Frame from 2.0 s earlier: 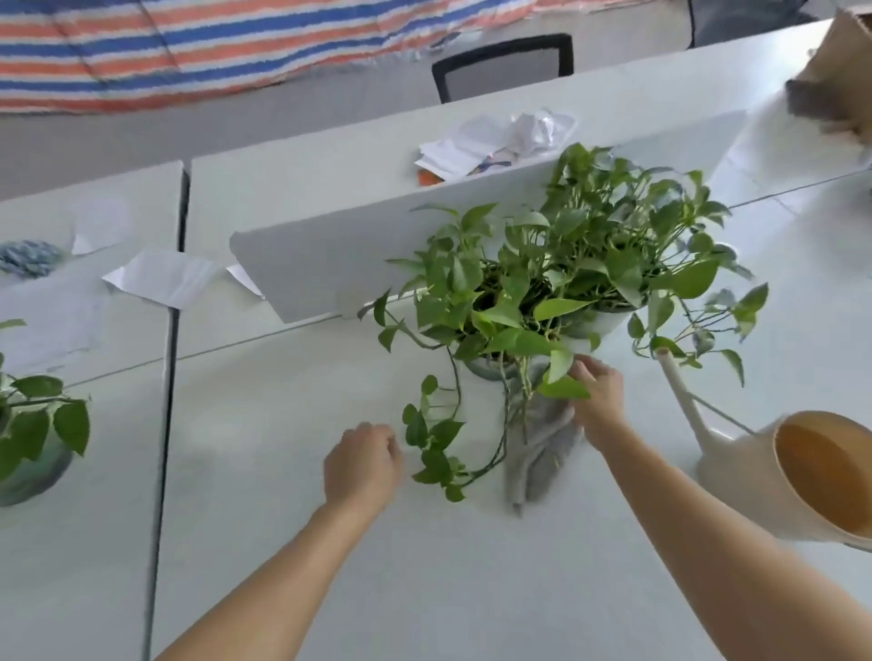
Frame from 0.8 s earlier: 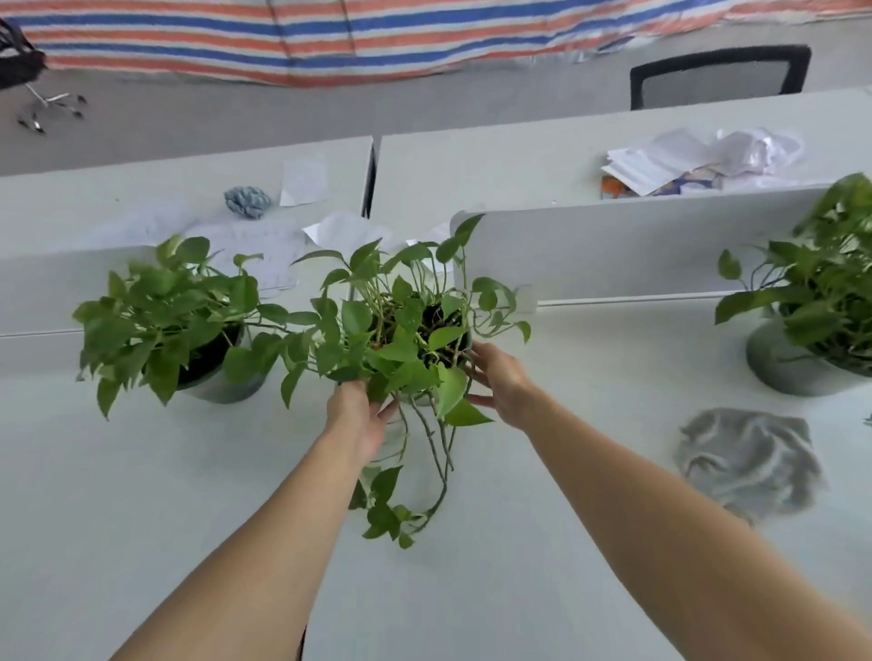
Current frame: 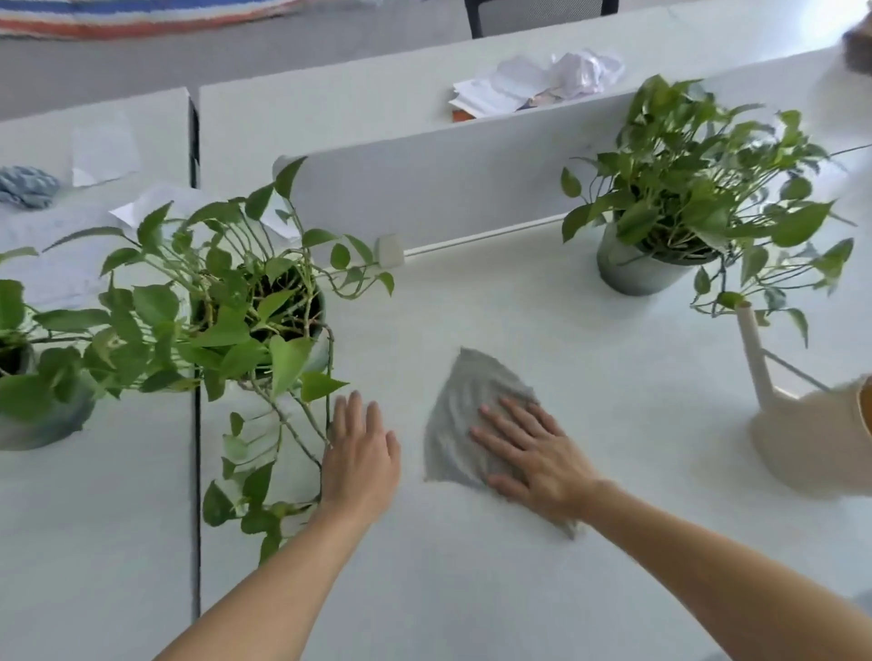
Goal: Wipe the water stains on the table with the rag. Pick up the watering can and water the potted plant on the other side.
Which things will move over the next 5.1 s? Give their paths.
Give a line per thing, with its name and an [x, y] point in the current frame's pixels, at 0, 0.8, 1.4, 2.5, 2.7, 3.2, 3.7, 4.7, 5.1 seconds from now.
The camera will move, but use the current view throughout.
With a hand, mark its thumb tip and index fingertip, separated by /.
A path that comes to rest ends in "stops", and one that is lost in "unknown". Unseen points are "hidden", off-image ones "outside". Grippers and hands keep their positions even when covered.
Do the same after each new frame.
gray rag: [488, 429] [471, 272] [528, 260] [601, 474] [433, 424] [321, 477] [610, 522] [817, 472] [817, 472]
beige watering can: [822, 436] [822, 436] [822, 436] [822, 436] [822, 436] [822, 436] [822, 436] [822, 436] [805, 431]
left hand: [387, 437]/[371, 417] [341, 488]/[303, 465] [339, 494]/[301, 470] [252, 558]/[219, 539] [254, 553]/[223, 530] [246, 551]/[215, 525] [347, 592]/[340, 581] [670, 388]/[663, 401] [824, 390]/[824, 410]
right hand: [490, 472]/[479, 430] [445, 289]/[464, 259] [503, 272]/[533, 257] [541, 468]/[584, 439] [389, 441]/[423, 390] [299, 529]/[311, 472] [582, 540]/[601, 482] [861, 340]/[825, 342] outside

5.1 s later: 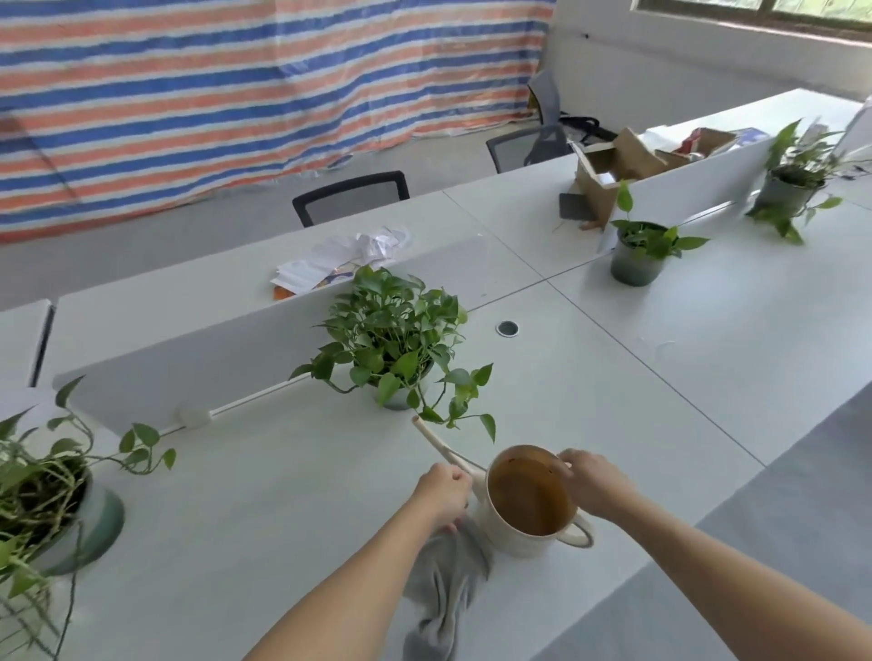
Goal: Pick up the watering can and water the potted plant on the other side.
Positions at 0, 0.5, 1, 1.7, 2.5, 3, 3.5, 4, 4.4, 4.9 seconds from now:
beige watering can: [526, 502] [525, 499] [533, 449] [533, 336] [537, 356] [533, 331] [520, 342] [536, 345] [528, 327] [524, 330]
left hand: [464, 475]/[470, 490] [493, 485]/[489, 481] [516, 439]/[507, 436] [500, 312]/[493, 314] [492, 337]/[490, 337] [484, 309]/[485, 308] [474, 321]/[471, 322] [489, 327]/[489, 327] [480, 305]/[479, 307] [478, 311]/[476, 312]
right hand: [548, 456]/[555, 471] [563, 483]/[563, 501] [575, 406]/[589, 432] [580, 285]/[584, 312] [572, 303]/[575, 326] [569, 275]/[571, 300] [551, 285]/[557, 310] [565, 288]/[571, 312] [560, 269]/[565, 295] [554, 272]/[558, 298]

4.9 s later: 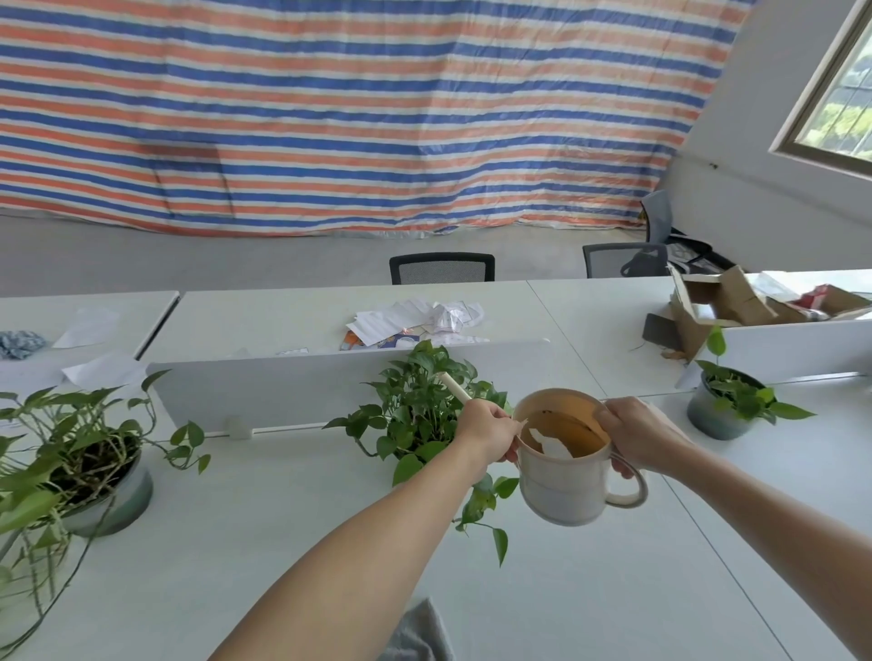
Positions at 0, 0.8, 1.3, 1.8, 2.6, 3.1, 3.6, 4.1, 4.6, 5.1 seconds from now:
beige watering can: [563, 455] [565, 468] [562, 463] [576, 449] [571, 438] [574, 442] [578, 455] [616, 516] [731, 567] [743, 572]
left hand: [514, 427]/[512, 426] [516, 443]/[516, 443] [511, 438]/[510, 435] [525, 419]/[525, 418] [518, 408]/[519, 407] [522, 414]/[522, 412] [525, 423]/[528, 422] [585, 481]/[596, 480] [738, 547]/[759, 546] [770, 551]/[783, 556]
right hand: [604, 411]/[603, 440] [609, 427]/[611, 456] [605, 422]/[605, 452] [621, 406]/[621, 434] [612, 392]/[614, 421] [617, 395]/[619, 424] [623, 412]/[623, 440] [683, 495]/[679, 521] [823, 538]/[821, 562] [835, 538]/[825, 545]

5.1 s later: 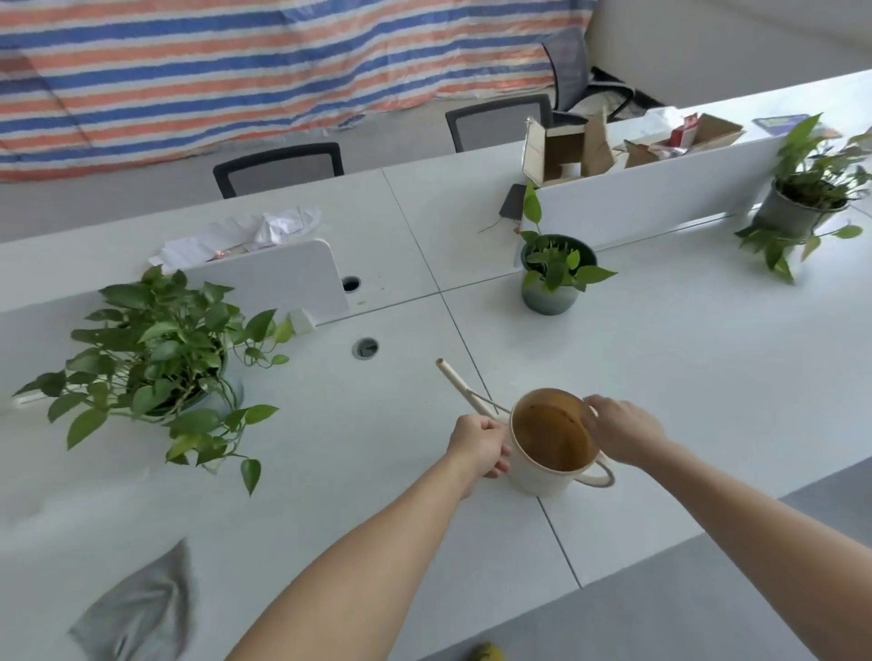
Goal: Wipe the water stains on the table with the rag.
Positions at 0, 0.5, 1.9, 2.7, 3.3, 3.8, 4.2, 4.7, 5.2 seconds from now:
bushy potted pothos: [170, 360] [170, 360] [148, 378] outside stops
gray rag: [139, 613] [139, 613] [139, 613] [139, 613] [237, 552] [244, 516] [235, 467] [228, 395] [175, 476]
left hand: [500, 434]/[510, 437] [275, 442]/[286, 463] [39, 381]/[64, 389] outside [37, 618]/[53, 603] [88, 510]/[85, 492] [101, 504]/[91, 493] [100, 493]/[89, 489] [91, 502]/[94, 489]
right hand: [583, 406]/[585, 411] [372, 407]/[370, 406] [132, 435]/[136, 427] [6, 471]/[8, 477] [232, 551]/[267, 523] [235, 525]/[258, 496] [216, 503]/[222, 476] [206, 413]/[218, 390] [140, 508]/[163, 475]

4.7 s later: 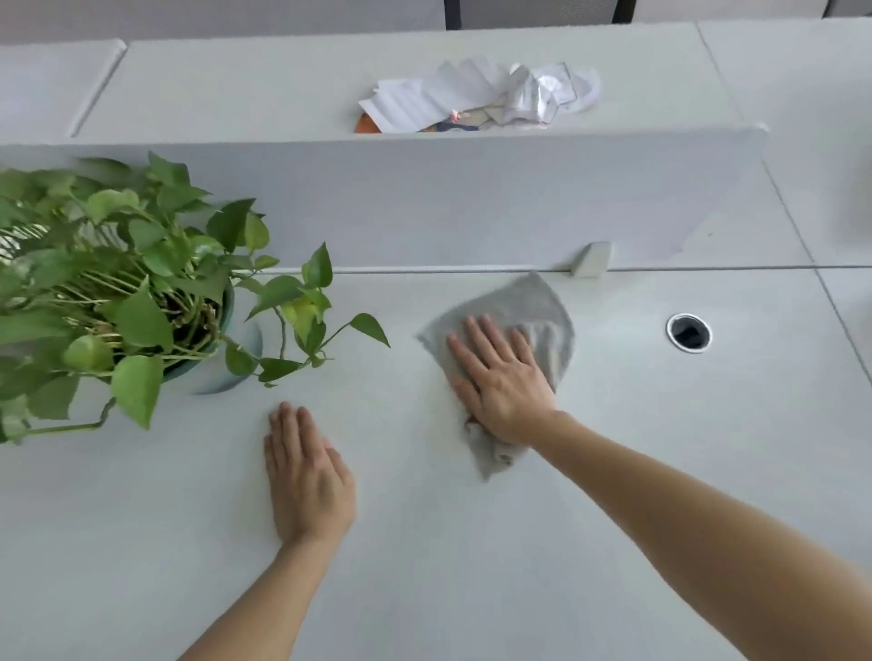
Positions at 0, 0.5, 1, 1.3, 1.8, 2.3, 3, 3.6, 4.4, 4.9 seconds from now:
gray rag: [501, 357] [448, 461] [366, 415] [401, 320] [515, 339] [683, 429] [785, 308] [691, 469] [247, 521] [515, 564]
left hand: [321, 443]/[298, 421] [310, 451]/[302, 422] [199, 462]/[175, 440] [199, 458]/[177, 434] [197, 459]/[176, 434] [370, 446]/[366, 420] [527, 405]/[495, 372] [515, 407]/[498, 366] [128, 548]/[129, 490] [91, 554]/[125, 544]
right hand: [461, 371]/[463, 331] [376, 488]/[392, 438] [291, 424]/[310, 386] [327, 323]/[363, 312] [463, 327]/[495, 301] [622, 403]/[658, 379] [728, 274]/[750, 261] [619, 479]/[620, 437] [213, 586]/[227, 522] [375, 516]/[406, 468]

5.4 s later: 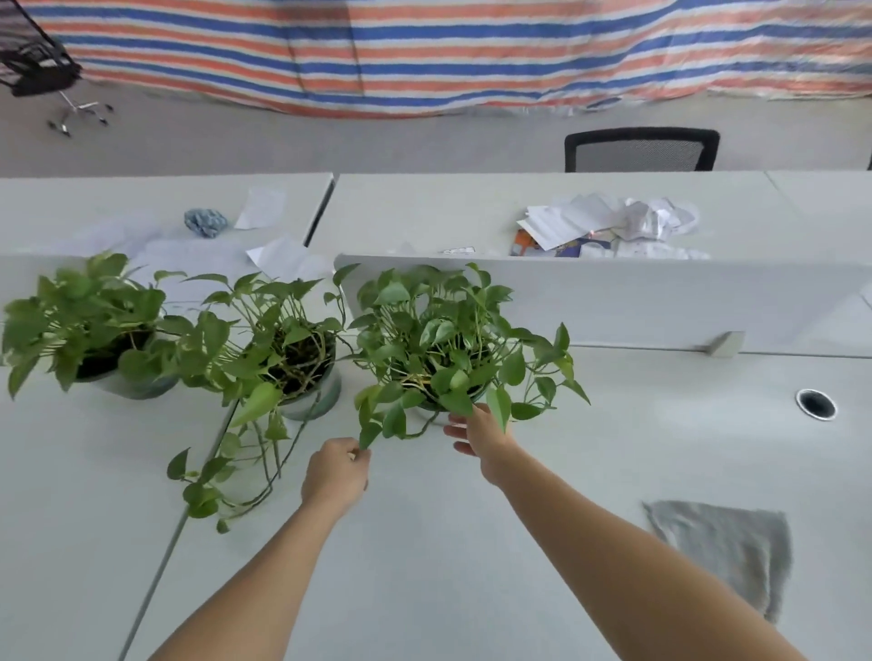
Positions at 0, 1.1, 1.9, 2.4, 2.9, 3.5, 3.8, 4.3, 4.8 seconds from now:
bushy potted pothos: [439, 348] [701, 409] [828, 380] stops
gray rag: [729, 548] [729, 548] [729, 548] [714, 518] [622, 402] [595, 441] [698, 489] [672, 426] outside
left hand: [362, 449]/[366, 467] [642, 410]/[667, 417] [706, 427]/[710, 434] [466, 443]/[461, 450] [411, 449]/[394, 421] [410, 454]/[396, 419] [564, 489]/[538, 434] [573, 513]/[543, 432] [676, 571]/[659, 551]
right hand: [458, 404]/[454, 409] [770, 418]/[769, 438] outside [691, 484]/[693, 460] [593, 396]/[602, 369] [567, 448]/[573, 416] [653, 485]/[669, 453] [630, 426]/[623, 399] [851, 592]/[833, 538]

